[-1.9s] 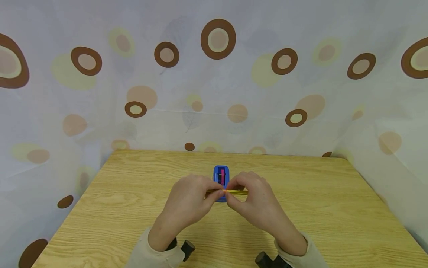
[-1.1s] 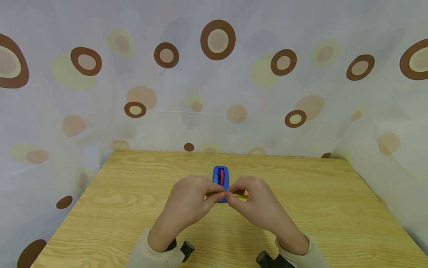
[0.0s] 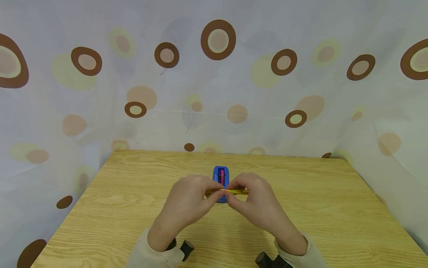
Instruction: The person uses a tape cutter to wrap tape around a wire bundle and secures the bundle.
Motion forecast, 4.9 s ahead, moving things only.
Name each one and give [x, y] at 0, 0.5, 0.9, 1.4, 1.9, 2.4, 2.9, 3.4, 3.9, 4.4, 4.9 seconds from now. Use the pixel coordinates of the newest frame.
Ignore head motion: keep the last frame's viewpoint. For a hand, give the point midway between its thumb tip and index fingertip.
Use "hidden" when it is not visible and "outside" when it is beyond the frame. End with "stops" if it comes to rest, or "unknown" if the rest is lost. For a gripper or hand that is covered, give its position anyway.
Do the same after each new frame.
left hand: [229, 191] [230, 192] [230, 191] [229, 190] [225, 189] [224, 189] [222, 188] stops
right hand: [230, 190] [230, 191] [230, 190] [230, 190] [231, 189] [233, 190] [234, 189] [236, 189] stops

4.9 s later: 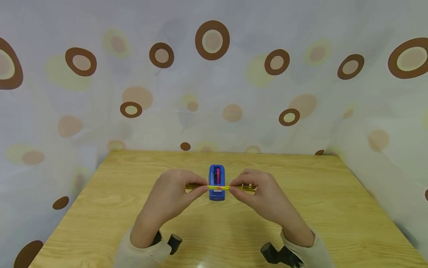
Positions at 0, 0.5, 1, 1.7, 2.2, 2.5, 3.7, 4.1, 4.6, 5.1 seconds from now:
yellow wire bundle: [219, 188] [217, 197] [217, 204] [217, 210] [216, 213] [215, 215] [216, 224] [217, 226] stops
left hand: [214, 187] [212, 196] [211, 202] [211, 208] [211, 210] [210, 211] [209, 222] [208, 222] [205, 224] [206, 226]
right hand: [233, 187] [232, 196] [231, 203] [230, 208] [229, 211] [229, 213] [231, 220] [232, 223] [232, 225] [231, 226]

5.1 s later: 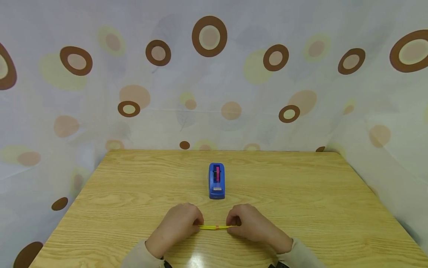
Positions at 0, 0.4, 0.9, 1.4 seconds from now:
left hand: [206, 225] [208, 225] [212, 222] [214, 210]
right hand: [231, 225] [231, 223] [230, 222] [229, 210]

